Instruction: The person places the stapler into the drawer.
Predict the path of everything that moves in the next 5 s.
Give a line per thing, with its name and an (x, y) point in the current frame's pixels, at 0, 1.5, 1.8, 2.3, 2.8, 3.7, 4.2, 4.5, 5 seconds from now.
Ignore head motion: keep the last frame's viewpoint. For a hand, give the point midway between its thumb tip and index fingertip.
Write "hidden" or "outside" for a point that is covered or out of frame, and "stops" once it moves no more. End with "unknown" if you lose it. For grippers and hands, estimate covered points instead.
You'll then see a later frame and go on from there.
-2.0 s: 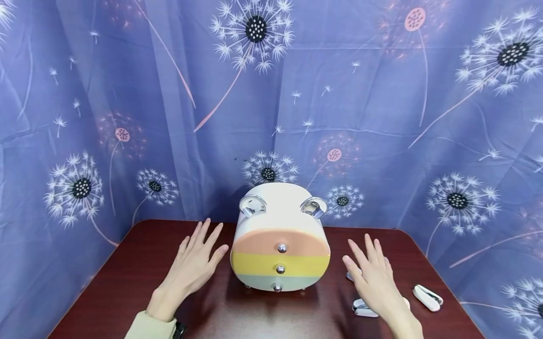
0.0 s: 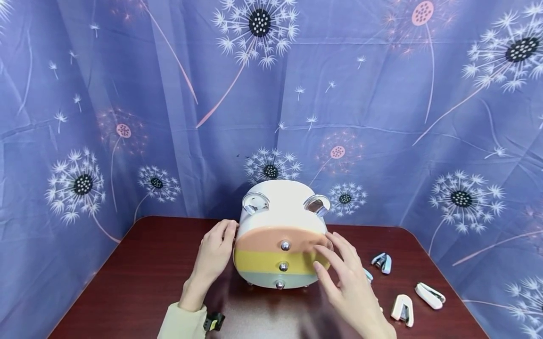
peach drawer with silver knob: (283, 240) (284, 240) (284, 240) (286, 247) (285, 256) (286, 265) (286, 267) stops
right hand: (319, 256) (285, 246) (286, 249) (288, 260) (288, 275) (292, 293) (292, 298) (291, 300) (326, 297)

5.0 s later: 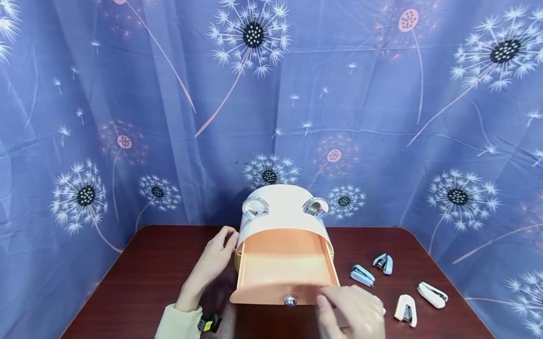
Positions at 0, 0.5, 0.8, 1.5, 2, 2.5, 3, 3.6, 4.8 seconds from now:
white mini stapler: (369, 306) (369, 306) (369, 306) (371, 305) (372, 306) (372, 305) (371, 299) (373, 290) (332, 246)
right hand: (324, 294) (365, 281) (372, 283) (366, 302) (371, 309) (372, 305) (372, 301) (371, 292) (332, 248)

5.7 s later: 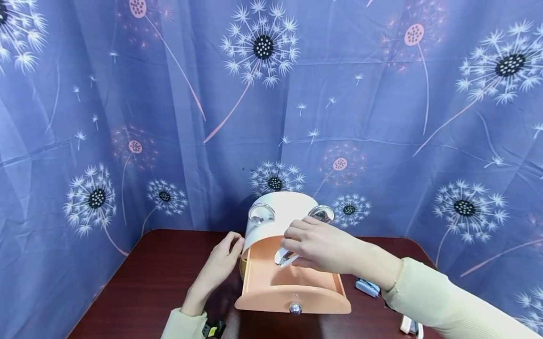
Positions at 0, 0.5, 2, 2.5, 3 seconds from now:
white mini stapler: (287, 256) (270, 263) (263, 273) stops
right hand: (290, 258) (276, 260) (260, 268) (281, 263) (346, 258)

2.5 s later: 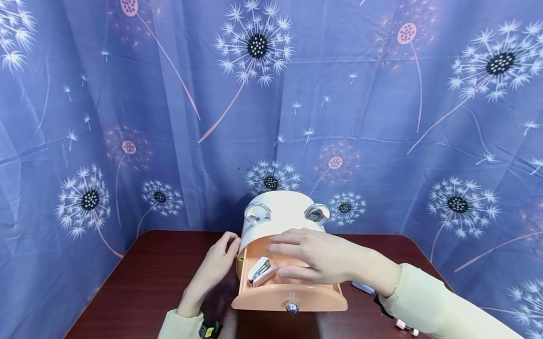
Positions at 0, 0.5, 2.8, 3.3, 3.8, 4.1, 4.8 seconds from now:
white mini stapler: hidden hidden hidden (445, 328) (415, 285) (391, 267) (329, 254)
right hand: (277, 262) (341, 256) unknown

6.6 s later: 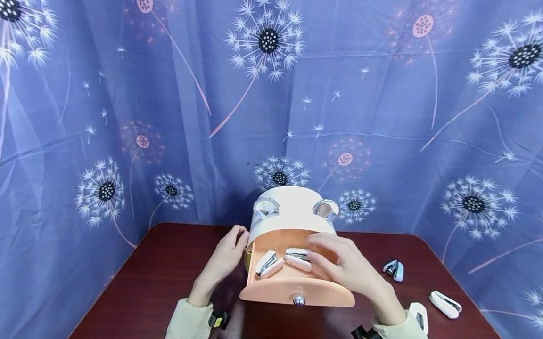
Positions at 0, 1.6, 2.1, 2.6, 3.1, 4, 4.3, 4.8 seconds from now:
white mini stapler: (419, 316) (419, 316) (418, 316) (415, 313) (412, 311) (407, 281) (405, 273) (361, 253)
right hand: (309, 251) (409, 298) (413, 311) unknown

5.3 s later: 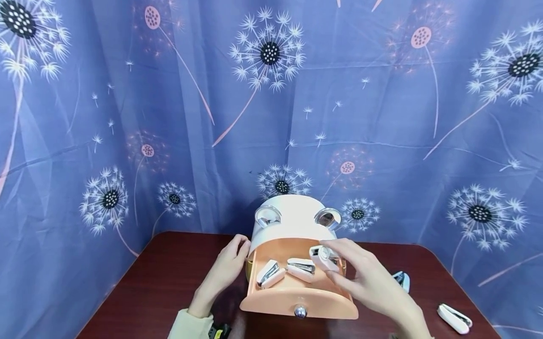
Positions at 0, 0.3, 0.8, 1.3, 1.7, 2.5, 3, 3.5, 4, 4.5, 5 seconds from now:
peach drawer with silver knob: (299, 283) (299, 283) (299, 283) (299, 283) (299, 283) (299, 283) (299, 283) (299, 284) (299, 285) (298, 278) (297, 263)
white mini stapler: (325, 258) (322, 267) (322, 274) (327, 279) (325, 282) stops
right hand: (329, 260) (321, 268) (318, 275) (323, 283) (322, 286) (325, 274) (318, 303) (298, 323) (298, 316) (298, 302) (296, 280)

